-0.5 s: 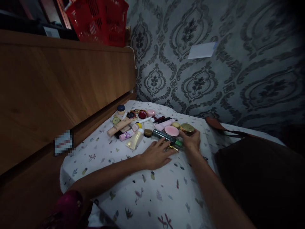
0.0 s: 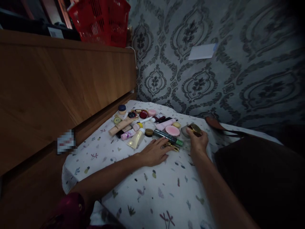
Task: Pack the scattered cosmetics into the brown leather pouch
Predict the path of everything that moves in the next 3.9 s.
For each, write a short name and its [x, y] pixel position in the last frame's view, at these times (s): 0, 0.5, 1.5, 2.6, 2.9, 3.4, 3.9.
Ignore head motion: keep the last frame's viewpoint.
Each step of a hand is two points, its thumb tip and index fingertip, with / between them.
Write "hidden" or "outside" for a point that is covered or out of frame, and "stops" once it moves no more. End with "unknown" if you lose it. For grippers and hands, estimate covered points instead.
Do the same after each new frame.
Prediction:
frosted jar with gold lid: [192, 131] [182, 134] [160, 147] [159, 146] [160, 147] [158, 146] [172, 150]
cream tube with white cap: [136, 139] [136, 139] [132, 137] [123, 144] stops
long peach tube: [120, 127] [120, 127] [120, 127] [119, 116] [117, 106] [120, 122] [118, 125]
brown leather pouch: [262, 181] [262, 181] [262, 181] [262, 181] [262, 181] [262, 181] outside
left hand: [167, 155]/[173, 148] [164, 152]/[167, 141] [125, 140]/[133, 135] [119, 118]/[119, 116] [117, 106]/[117, 108] [119, 125]/[118, 121] [220, 173]/[261, 172]
right hand: [185, 128]/[194, 129] [183, 132]/[187, 130] [155, 151]/[160, 140] [154, 153]/[159, 138] [154, 153]/[159, 138] [155, 156]/[159, 137] outside

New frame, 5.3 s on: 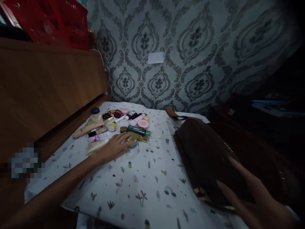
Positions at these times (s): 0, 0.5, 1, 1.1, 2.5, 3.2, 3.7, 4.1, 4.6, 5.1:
frosted jar with gold lid: [132, 141] [131, 139] [131, 139] [131, 139] [132, 137] [131, 143] [131, 145] [129, 146] [128, 146] [125, 151]
cream tube with white cap: [96, 146] [91, 147] [110, 139] [116, 138] [113, 135] stops
brown leather pouch: [229, 165] [201, 153] [172, 140] stops
left hand: [127, 149]/[135, 142] [116, 144]/[119, 134] [113, 142]/[111, 137] [118, 141]/[118, 136] [99, 113]/[97, 106] [135, 147]/[138, 135] [134, 150]/[135, 137] [135, 150]/[133, 140] [135, 149]/[131, 140] [132, 151]/[131, 146]

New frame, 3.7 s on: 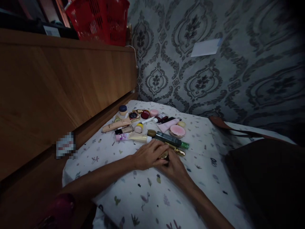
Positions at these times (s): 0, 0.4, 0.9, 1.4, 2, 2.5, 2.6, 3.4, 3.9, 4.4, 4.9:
frosted jar with gold lid: [164, 156] [162, 158] [160, 157] [158, 163] [162, 157] [162, 157] [160, 157] [163, 152] [164, 155] stops
left hand: [168, 165]/[168, 147] [168, 165]/[165, 150] [169, 163]/[162, 150] [166, 165]/[163, 157] [165, 163]/[166, 147] [165, 166]/[164, 150] [165, 166]/[163, 151] [166, 168]/[165, 144] [168, 172]/[166, 149] [168, 163]/[164, 147] [167, 163]/[162, 148]
right hand: [158, 159]/[159, 150] [157, 161]/[158, 152] [156, 162]/[157, 149] [154, 169]/[153, 155] [158, 163]/[162, 152] [157, 162]/[163, 151] [156, 162]/[163, 151] [160, 149]/[161, 143] [169, 156]/[169, 144] [171, 157]/[171, 149] [167, 157]/[167, 151]

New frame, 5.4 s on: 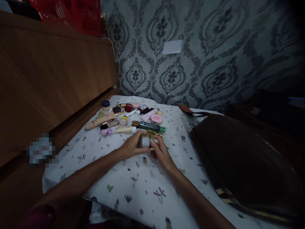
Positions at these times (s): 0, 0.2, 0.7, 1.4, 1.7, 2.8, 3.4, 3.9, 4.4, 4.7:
frosted jar with gold lid: [147, 142] [144, 142] [151, 143] [154, 144] [154, 145] [234, 145] [270, 134] [256, 131] [209, 131] hidden
brown leather pouch: [245, 165] [245, 165] [245, 165] [245, 165] [245, 165] [245, 165] [235, 169] [228, 170] [233, 179] [234, 179]
left hand: [150, 150]/[147, 136] [151, 149]/[148, 138] [149, 128]/[150, 138] [159, 150]/[157, 135] [155, 136]/[154, 139] [207, 169]/[203, 139] [240, 161]/[266, 169] [230, 158]/[247, 167] [222, 175]/[235, 176] [221, 178]/[244, 176]
right hand: [150, 139]/[150, 138] [146, 143]/[148, 140] [150, 142]/[153, 137] [161, 132]/[151, 144] [156, 141]/[153, 138] [260, 133]/[238, 140] [284, 125]/[275, 136] [267, 120]/[264, 134] [210, 134]/[211, 132] [207, 139]/[202, 134]

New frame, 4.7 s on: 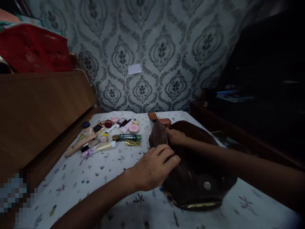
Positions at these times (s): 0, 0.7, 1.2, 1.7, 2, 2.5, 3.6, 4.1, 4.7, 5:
shiny gold cosmetic tube: [133, 144] [133, 144] [133, 144] [133, 144] [129, 151] [131, 146] [128, 145] stops
dark green bottle: [130, 137] [130, 137] [130, 137] [133, 138] [132, 144] [131, 139] [126, 139] stops
brown leather pouch: [193, 165] [190, 167] [193, 165] [176, 154] stops
left hand: [167, 166]/[179, 160] [164, 168]/[182, 162] [156, 158]/[170, 147] [131, 138]/[130, 135] [131, 142]/[130, 138] [131, 141]/[130, 139] [113, 125]/[111, 120] [113, 124]/[110, 121] [91, 124]/[89, 121] [90, 126]/[87, 122]
right hand: [168, 137]/[166, 134] [165, 141]/[166, 135] [169, 135]/[166, 134] [130, 167]/[125, 163] [127, 156]/[126, 153] [127, 150]/[130, 144] unknown

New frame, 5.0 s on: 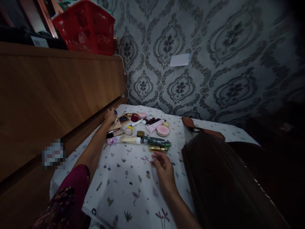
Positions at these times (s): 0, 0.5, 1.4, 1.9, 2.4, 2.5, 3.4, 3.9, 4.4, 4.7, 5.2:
beige jar with navy lid: [114, 114] [145, 139] [153, 159] [153, 157] [153, 158] [153, 158] [151, 154] [151, 158] [148, 160] [149, 165] [147, 168]
left hand: [116, 115]/[115, 110] [143, 140]/[146, 127] [151, 154]/[148, 159] [152, 158]/[150, 153] [153, 169]/[154, 148] [154, 169]/[154, 148] [152, 163]/[151, 148] [152, 169]/[153, 151] [154, 170]/[151, 153] [154, 181]/[152, 157] [157, 189]/[154, 161]
right hand: [154, 156]/[154, 153] [162, 149]/[153, 147] [159, 155]/[156, 154] [163, 152]/[157, 155] [164, 151]/[157, 155] [162, 152]/[156, 155] [159, 153]/[158, 150] [161, 150]/[154, 156] [156, 153]/[151, 160] [155, 152]/[149, 163] [153, 155]/[146, 168]

